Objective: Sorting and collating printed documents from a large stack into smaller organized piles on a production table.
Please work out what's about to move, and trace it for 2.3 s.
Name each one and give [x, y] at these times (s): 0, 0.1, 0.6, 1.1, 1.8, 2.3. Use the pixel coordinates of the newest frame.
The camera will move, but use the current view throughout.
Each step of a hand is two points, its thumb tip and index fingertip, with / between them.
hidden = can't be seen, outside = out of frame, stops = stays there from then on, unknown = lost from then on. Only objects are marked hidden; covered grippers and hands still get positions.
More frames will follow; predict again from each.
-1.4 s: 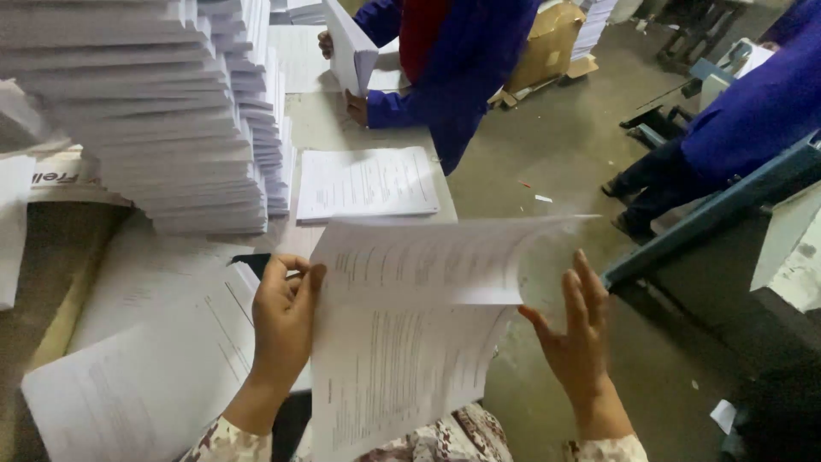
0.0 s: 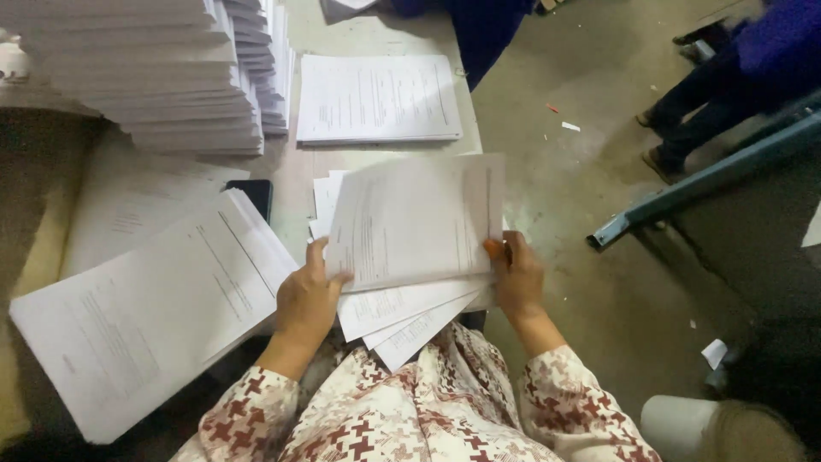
folded printed paper sheet: [378, 98] [378, 98] [378, 98] [378, 98] [378, 101] [456, 114]
left hand: [351, 278]/[323, 246] [350, 282]/[319, 228] [357, 321]/[384, 290] [331, 282]/[346, 256] [317, 291]/[328, 195] [341, 181]/[320, 153]
right hand: [488, 243]/[500, 246] [481, 239]/[497, 232] [404, 322]/[407, 291] [473, 285]/[477, 270] [445, 133]/[465, 120] [516, 183]/[522, 176]

